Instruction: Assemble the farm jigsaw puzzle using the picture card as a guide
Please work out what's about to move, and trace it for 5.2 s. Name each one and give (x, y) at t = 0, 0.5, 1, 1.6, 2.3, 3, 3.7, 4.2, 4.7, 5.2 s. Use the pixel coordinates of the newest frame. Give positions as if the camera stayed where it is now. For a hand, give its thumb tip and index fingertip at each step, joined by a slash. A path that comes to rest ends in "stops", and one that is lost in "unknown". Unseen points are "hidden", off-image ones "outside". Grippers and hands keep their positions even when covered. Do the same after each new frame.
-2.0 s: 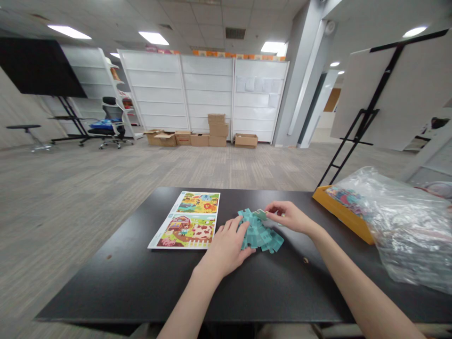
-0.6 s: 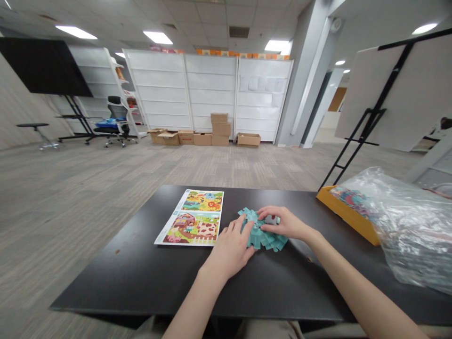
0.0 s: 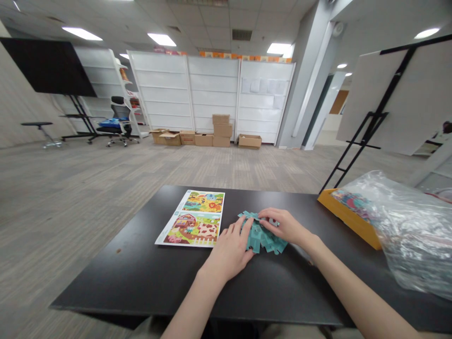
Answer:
orange and yellow jigsaw piece: (262, 222) (282, 210) (284, 223) hidden hidden hidden hidden hidden hidden hidden
brown and cream jigsaw piece: hidden hidden (253, 237) (259, 230) (285, 223) (284, 224) (284, 224) hidden hidden hidden
yellow-green jigsaw piece: hidden hidden (210, 257) (210, 257) (217, 259) (219, 258) (268, 214) (284, 222) stops
left hand: (251, 248)/(253, 220) (250, 250)/(251, 231) (263, 247)/(259, 225) (269, 228)/(259, 249) (222, 253)/(211, 251) (208, 255)/(208, 261) (258, 226)/(256, 219) (255, 250)/(253, 223) (257, 244)/(258, 226) (257, 242)/(258, 237)
right hand: (260, 223)/(257, 221) (285, 200)/(287, 207) (278, 212)/(278, 210) (264, 233)/(261, 228) (282, 214)/(286, 216) (284, 206)/(286, 211) (273, 217)/(270, 209) (282, 217)/(282, 213) (263, 229)/(260, 223) (262, 231)/(260, 226)

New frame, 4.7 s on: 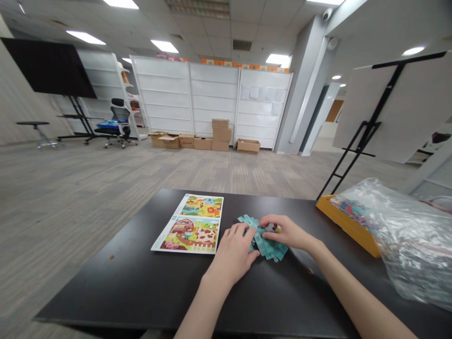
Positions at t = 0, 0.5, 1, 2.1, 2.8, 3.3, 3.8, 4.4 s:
yellow-green jigsaw piece: hidden hidden (264, 241) (291, 214) (283, 230) (283, 230) hidden hidden
peach and orange jigsaw piece: hidden hidden hidden hidden (253, 228) (300, 223) hidden hidden
left hand: (257, 251)/(258, 233) (256, 250)/(258, 244) (256, 247)/(256, 241) (244, 224)/(249, 224) (253, 230)/(247, 227) (250, 236)/(250, 230) (248, 257)/(246, 232) (246, 258)/(246, 234)
right hand: (262, 235)/(259, 229) (262, 237)/(260, 233) (262, 256)/(250, 234) (280, 214)/(281, 209) (272, 220)/(267, 215) (293, 215)/(294, 216) (278, 237)/(274, 223) (286, 230)/(282, 225)

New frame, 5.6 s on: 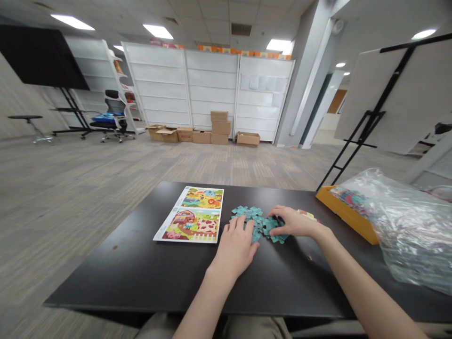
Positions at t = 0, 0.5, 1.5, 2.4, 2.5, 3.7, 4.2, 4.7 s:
teal-backed jigsaw piece: (272, 224) (285, 203) hidden hidden hidden hidden hidden hidden
teal-backed jigsaw piece: hidden hidden hidden hidden hidden (272, 234) (274, 216) (272, 218)
right hand: (269, 234)/(267, 221) (281, 202)/(283, 204) (281, 241)/(277, 226) (282, 248)/(276, 229) (282, 246)/(278, 229) (274, 246)/(268, 232) (274, 217)/(280, 218) (275, 227)/(277, 228)

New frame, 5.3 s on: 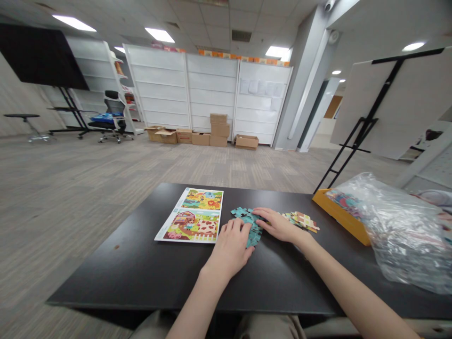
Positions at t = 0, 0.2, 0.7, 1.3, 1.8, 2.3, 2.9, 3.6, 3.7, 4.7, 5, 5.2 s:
red barn jigsaw pieces: hidden (254, 220) (269, 213) (275, 218) (275, 221) (275, 221) (275, 221) (275, 221) (275, 221) hidden hidden hidden
pale mint jigsaw piece: hidden hidden hidden hidden hidden hidden (257, 227) (259, 217) (263, 206) (260, 210) stops
left hand: (250, 246)/(251, 228) (254, 248)/(253, 230) (254, 248)/(254, 229) (254, 248)/(254, 229) (254, 248)/(254, 230) (253, 246)/(253, 233) (250, 247)/(255, 235) (249, 247)/(253, 237) (250, 247)/(253, 237) (249, 249)/(251, 239) (249, 251)/(249, 243) (251, 256)/(249, 244)
right hand: (257, 222)/(251, 214) (257, 223)/(254, 218) (269, 205)/(269, 209) (275, 205)/(279, 210) (281, 204)/(284, 208) (282, 208)/(284, 205) (260, 237)/(254, 226) (266, 215)/(265, 218) (270, 206)/(269, 207) (256, 236)/(251, 226) (256, 232)/(253, 229) (262, 224)/(257, 225)

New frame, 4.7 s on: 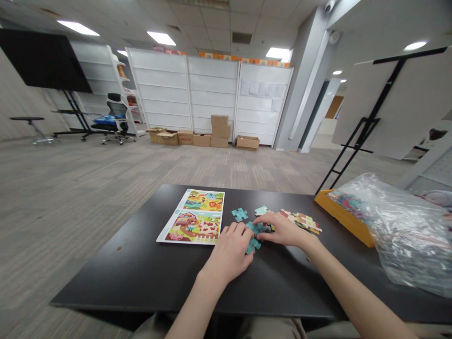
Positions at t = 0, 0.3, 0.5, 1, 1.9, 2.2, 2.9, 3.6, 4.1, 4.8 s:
lime green jigsaw piece with teal back: (239, 215) (239, 215) (239, 215) (239, 215) (239, 215) (239, 215) (239, 215) (239, 215) (246, 217) (253, 212)
colorful jigsaw piece with teal back: hidden (254, 231) (256, 227) (257, 232) (277, 213) hidden hidden hidden hidden hidden
colorful jigsaw piece with teal back: hidden hidden hidden hidden (271, 236) (269, 235) (278, 212) hidden hidden hidden
left hand: (251, 250)/(253, 240) (251, 252)/(250, 244) (253, 257)/(250, 245) (258, 255)/(255, 242) (267, 252)/(263, 242) (264, 254)/(259, 242) (258, 250)/(257, 239) stops
right hand: (257, 237)/(253, 227) (258, 233)/(255, 230) (263, 225)/(259, 226) (262, 232)/(260, 232) (279, 208)/(277, 204) (269, 232)/(266, 221) (277, 208)/(274, 208) (258, 217)/(246, 215) (250, 222)/(250, 219) (259, 208)/(256, 207)

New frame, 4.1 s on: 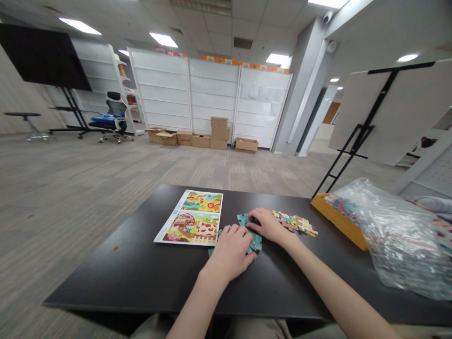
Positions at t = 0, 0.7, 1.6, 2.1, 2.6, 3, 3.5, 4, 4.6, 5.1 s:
cow-patterned jigsaw piece: hidden hidden hidden hidden hidden (245, 239) (256, 219) stops
white and green jigsaw piece: hidden hidden hidden hidden hidden hidden hidden hidden (264, 207) (277, 215)
left hand: (255, 255)/(250, 244) (254, 254)/(251, 244) (251, 250)/(251, 230) (251, 251)/(251, 233) (250, 254)/(251, 221) (245, 253)/(242, 221) (247, 250)/(240, 219) (231, 226)/(240, 224) (245, 235)/(244, 225) (239, 253)/(240, 233)
right hand: (247, 224)/(248, 221) (256, 210)/(253, 209) (261, 222)/(257, 221) (262, 216)/(264, 216) (252, 239)/(248, 227) (247, 243)/(242, 239) (261, 212)/(260, 211) (259, 214)/(257, 216) (270, 205)/(269, 202) (276, 212)/(277, 213)

